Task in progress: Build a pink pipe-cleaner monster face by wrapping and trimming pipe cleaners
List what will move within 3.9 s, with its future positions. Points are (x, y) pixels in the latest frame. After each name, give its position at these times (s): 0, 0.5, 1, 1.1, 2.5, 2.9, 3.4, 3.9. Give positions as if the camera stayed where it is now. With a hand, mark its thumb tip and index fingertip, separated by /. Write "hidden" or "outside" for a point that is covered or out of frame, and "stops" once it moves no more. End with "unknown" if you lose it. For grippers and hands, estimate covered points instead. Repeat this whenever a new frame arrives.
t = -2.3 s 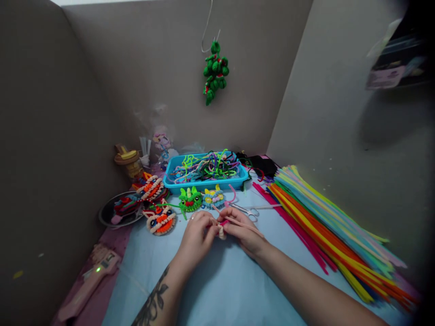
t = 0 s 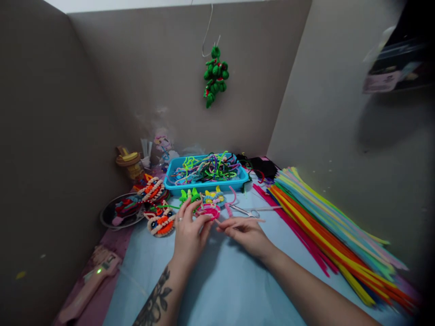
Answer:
pink pipe-cleaner monster face: (210, 214) (216, 217) (216, 217) (216, 218) (218, 220) stops
pale pink pipe cleaner: (239, 222) (224, 233) (247, 233) (247, 234) (229, 213) (231, 210) (226, 209) (228, 208)
left hand: (208, 220)/(210, 219) (216, 226)/(220, 224) (218, 227)/(223, 225) (218, 227)/(223, 225) (218, 229)/(223, 229) stops
right hand: (223, 229)/(218, 228) (222, 235)/(214, 220) (221, 235)/(220, 227) (221, 234)/(221, 228) stops

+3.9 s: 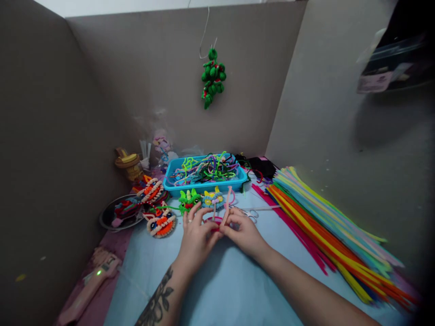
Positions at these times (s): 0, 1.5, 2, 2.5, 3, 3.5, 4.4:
pink pipe-cleaner monster face: (217, 222) (226, 228) (213, 221) (209, 226) (207, 225) (208, 228) (211, 232)
small metal scissors: (249, 214) (249, 214) (246, 214) (246, 213) (246, 209) (227, 240) (230, 246)
pale pink pipe cleaner: (227, 208) (242, 214) (214, 199) (207, 203) (208, 199) (215, 206) (222, 221)
left hand: (219, 231)/(220, 229) (219, 234)/(222, 236) (207, 220)/(209, 222) (202, 219)/(204, 222) (197, 215)/(199, 216) (206, 220)/(208, 222) (214, 230)/(216, 233)
right hand: (220, 226)/(222, 231) (256, 195)/(253, 201) (256, 216)/(252, 219) (255, 218)/(254, 220) (255, 209)/(251, 209) (232, 260)/(231, 258) (235, 266)/(232, 258)

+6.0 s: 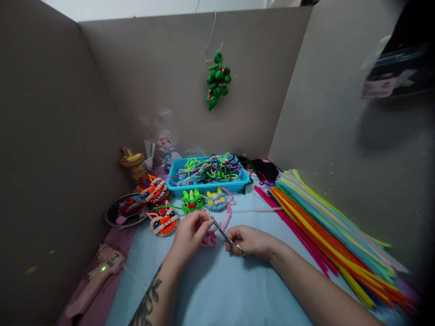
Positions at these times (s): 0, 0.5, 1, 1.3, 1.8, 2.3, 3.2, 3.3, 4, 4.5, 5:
pink pipe-cleaner monster face: (209, 236) (214, 245) (215, 248) (216, 248) (212, 245) (212, 244) (210, 241) (209, 241) (210, 237) (213, 241) (213, 241)
small metal scissors: (228, 238) (232, 242) (232, 242) (232, 240) (228, 238) (229, 238) (228, 237) (228, 238) (228, 237) (226, 239) (218, 248)
left hand: (211, 221)/(211, 222) (217, 228)/(217, 237) (218, 228)/(217, 242) (216, 229)/(218, 239) (213, 228)/(217, 237) (212, 228)/(217, 237) (211, 226)/(217, 233) (211, 226)/(216, 233) (208, 222)/(213, 229) (213, 223)/(216, 229) (211, 223)/(216, 218)
right hand: (233, 256)/(231, 251) (235, 265)/(225, 253) (234, 263)/(224, 253) (238, 258)/(224, 253) (237, 258)/(229, 253) (240, 253)/(224, 253) (231, 255)/(235, 251) (234, 260)/(224, 252) (231, 255)/(231, 254) (229, 260)/(225, 257) (221, 248)/(223, 239)

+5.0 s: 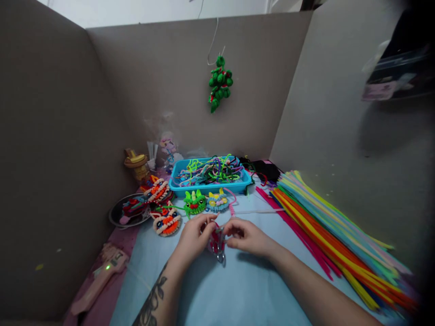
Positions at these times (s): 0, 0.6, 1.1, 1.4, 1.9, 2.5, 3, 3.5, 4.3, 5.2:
pink pipe-cleaner monster face: (216, 241) (219, 239) (224, 234) (221, 228) (221, 228) (221, 228) (221, 228) (221, 228) (221, 228) (211, 237)
small metal scissors: (220, 248) (235, 222) (249, 209) (247, 203) (225, 221) (234, 226) (258, 208) (260, 217) stops
pale pink pipe cleaner: hidden (238, 235) (243, 215) (241, 208) (218, 224) (204, 220) (186, 205) (233, 230) (230, 227) hidden
left hand: (214, 223)/(218, 219) (209, 217)/(216, 216) (208, 237)/(218, 229) (204, 229)/(204, 206) (219, 225)/(217, 225) (200, 220)/(199, 225) (189, 207)/(190, 209) (231, 237)/(230, 252) (226, 233)/(227, 243) (206, 223)/(208, 218)
right hand: (223, 248)/(225, 239) (240, 215)/(243, 220) (252, 199)/(259, 203) (257, 199)/(257, 201) (241, 225)/(229, 222) (249, 222)/(230, 211) (255, 213)/(255, 221) (230, 236)/(223, 231) (240, 220)/(236, 224) (220, 245)/(221, 251)

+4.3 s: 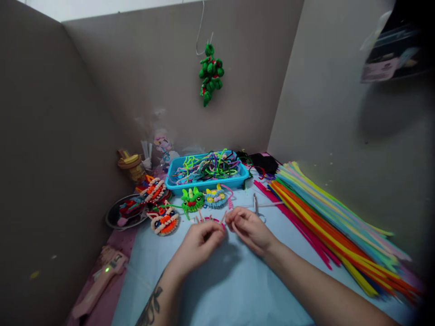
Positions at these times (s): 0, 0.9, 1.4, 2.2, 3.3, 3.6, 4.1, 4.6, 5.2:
pink pipe-cleaner monster face: (211, 222) (207, 235) (210, 228) (212, 212) (207, 207) (211, 211) stops
left hand: (222, 230)/(224, 240) (202, 221)/(205, 215) (188, 208)/(191, 202) (213, 223)/(206, 201) (210, 219)/(202, 199) (213, 222)/(207, 201) stops
right hand: (236, 217)/(232, 220) (218, 241)/(219, 247) (221, 238)/(218, 241) (233, 232)/(220, 220) (232, 226)/(217, 208) (231, 226)/(217, 207) (230, 231)/(218, 214) (232, 227)/(223, 217) (231, 240)/(217, 243)

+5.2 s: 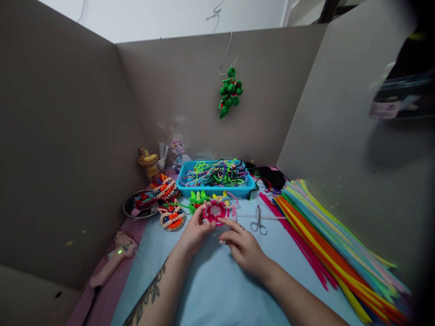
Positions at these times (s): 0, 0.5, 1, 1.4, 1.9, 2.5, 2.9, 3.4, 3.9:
pink pipe-cleaner monster face: (216, 213) (214, 211) (212, 210) (213, 210) (214, 209) (222, 218) (223, 222) (219, 217) (222, 219)
pale pink pipe cleaner: hidden hidden hidden hidden (229, 217) (228, 218) (223, 220) (222, 224) (224, 228)
left hand: (217, 224)/(212, 205) (217, 223)/(211, 205) (215, 221)/(208, 204) (215, 221)/(208, 203) (215, 220)/(211, 205) (214, 216)/(213, 214) (217, 224)/(219, 221) (216, 224)/(216, 225) (219, 230)/(220, 233)
right hand: (232, 243)/(219, 243) (227, 250)/(217, 253) (229, 239)/(220, 242) (229, 239)/(220, 242) (237, 223)/(232, 221) (233, 222)/(228, 225) (231, 225)/(226, 226) (227, 230)/(224, 232) (228, 234)/(228, 237)

